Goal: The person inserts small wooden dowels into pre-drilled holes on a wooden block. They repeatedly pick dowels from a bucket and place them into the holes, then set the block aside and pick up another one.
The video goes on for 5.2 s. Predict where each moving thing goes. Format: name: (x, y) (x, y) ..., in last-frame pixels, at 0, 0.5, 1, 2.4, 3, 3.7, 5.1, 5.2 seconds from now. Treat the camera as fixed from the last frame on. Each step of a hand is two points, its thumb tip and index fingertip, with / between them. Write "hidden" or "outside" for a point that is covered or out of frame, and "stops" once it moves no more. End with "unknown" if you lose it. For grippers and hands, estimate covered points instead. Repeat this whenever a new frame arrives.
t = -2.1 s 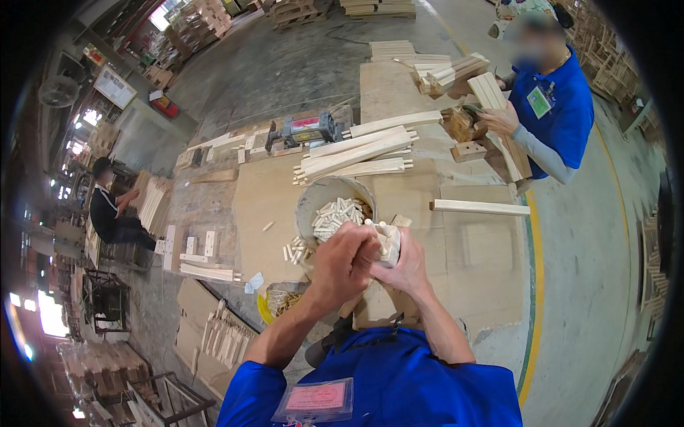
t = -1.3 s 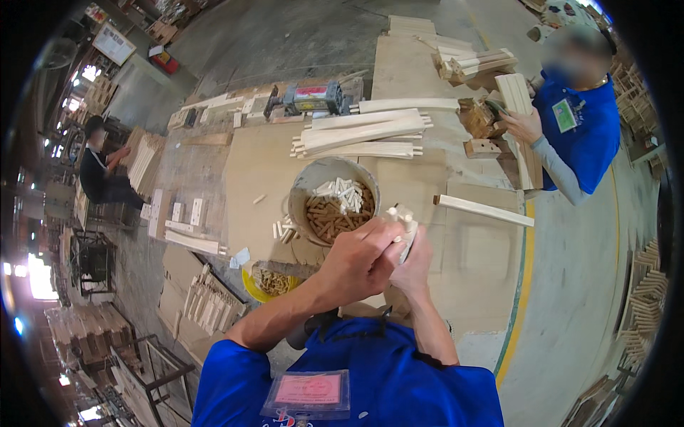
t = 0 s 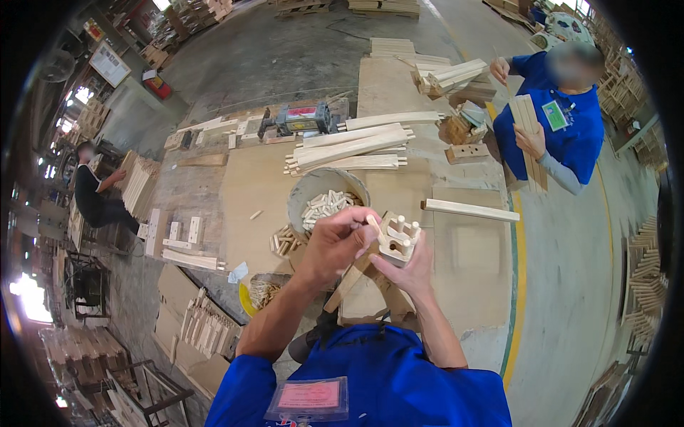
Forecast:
pair of pale wooden rails with drilled ends: (398, 238) (393, 239) (420, 244) (438, 236) (413, 257) (427, 259) (372, 266) (370, 265)
long wooden striking stick: (352, 278) (365, 261) (374, 251) (385, 218) (346, 275) stops
small wooden dowel: (373, 223) (385, 238) (410, 242) hidden hidden hidden hidden hidden
left hand: (370, 228)/(376, 221) (382, 247)/(385, 235) (360, 280)/(351, 267) (333, 273)/(326, 252) (422, 287)/(395, 234) (390, 275)/(401, 230) (346, 271)/(354, 257) (344, 272)/(356, 254)
right hand: (371, 257)/(399, 232) (365, 255)/(395, 231) (386, 257)/(419, 225) (417, 255)/(435, 235) (426, 255)/(409, 248) (405, 291)/(410, 238) (350, 294)/(359, 251) (350, 291)/(360, 250)

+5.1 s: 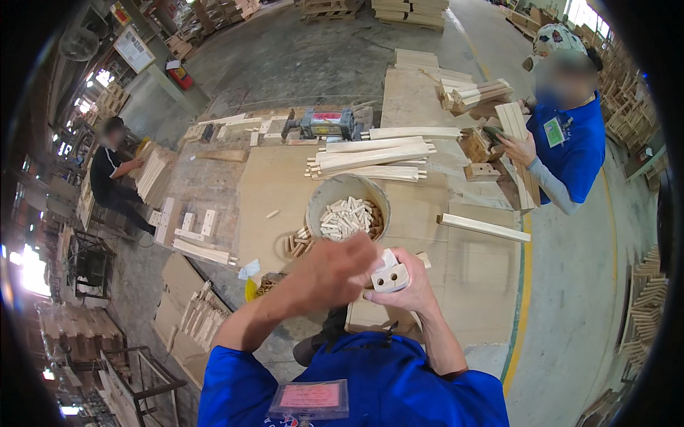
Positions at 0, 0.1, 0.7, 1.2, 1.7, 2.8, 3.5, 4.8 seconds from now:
pair of pale wooden rails with drilled ends: (389, 273) (387, 273) (416, 258) (414, 261) (402, 260) (425, 249) (400, 251) (431, 240)
small bunch of wooden dowels: hidden hidden hidden (356, 219) (373, 243) (418, 229) (405, 234) (425, 217)
left hand: (365, 277)/(375, 263) (363, 277)/(377, 260) (358, 219)/(353, 217) (356, 227)/(359, 223) (381, 248)/(377, 244) (338, 242)/(338, 238) (401, 251)/(410, 239) (344, 236)/(342, 235)
right hand: (365, 299)/(377, 258) (365, 297)/(378, 258) (388, 283)/(403, 247) (389, 285)/(404, 247) (377, 285)/(393, 247) (393, 268)/(414, 231) (378, 265)/(399, 234) (400, 252)/(423, 229)

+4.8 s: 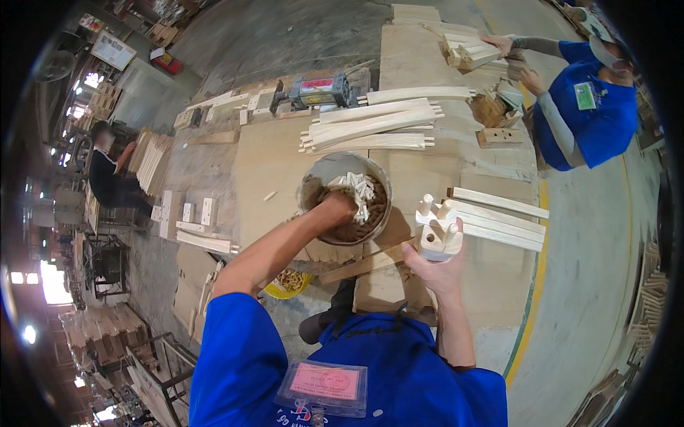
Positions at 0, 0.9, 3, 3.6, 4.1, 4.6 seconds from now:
pair of pale wooden rails with drilled ends: (439, 232) (407, 239) (346, 130) (364, 129) (371, 125) (371, 125)
long wooden striking stick: (366, 264) hidden (343, 259) (371, 287) (384, 267) (382, 269)
small bunch of wooden dowels: (433, 205) (395, 218) hidden hidden hidden hidden
left hand: (348, 214)/(347, 212) (389, 267)/(394, 258) (334, 302)/(324, 288) (356, 305)/(352, 291) (371, 286)/(369, 264) (373, 288)/(370, 265)
right hand: (404, 246)/(431, 218) (375, 258)/(413, 229) (353, 151)/(338, 123) (363, 141)/(362, 122) (461, 291)/(467, 285) (444, 353)/(443, 356)

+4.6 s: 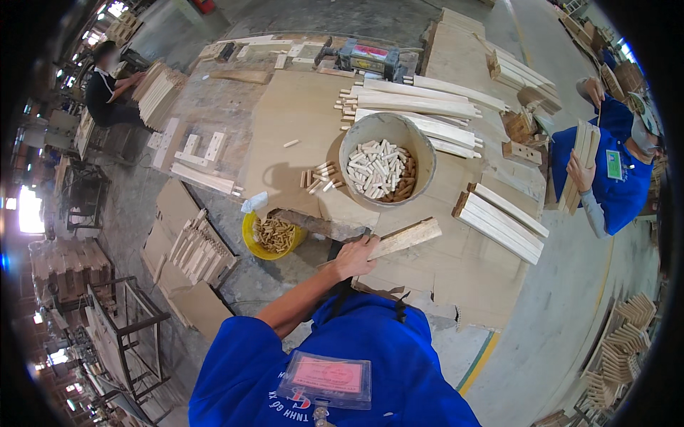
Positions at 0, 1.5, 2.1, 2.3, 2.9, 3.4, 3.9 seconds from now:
pair of pale wooden rails with drilled ends: (499, 233) (499, 233) (499, 233) (497, 234) (470, 244) (423, 253) (419, 259)
small bunch of wooden dowels: hidden hidden hidden hidden (400, 169) (445, 246) hidden
left hand: (375, 262)/(377, 238) (383, 263)/(381, 241) (372, 169)/(372, 163) (370, 182)/(374, 175) (399, 171)/(403, 168) (440, 242)/(436, 237) (411, 255)/(432, 253)
right hand: (426, 344)/(422, 348) (424, 342)/(423, 346) (463, 284)/(480, 272) (475, 236)/(487, 215) (463, 265)/(480, 230) (421, 275)/(433, 234) (414, 277)/(428, 232)

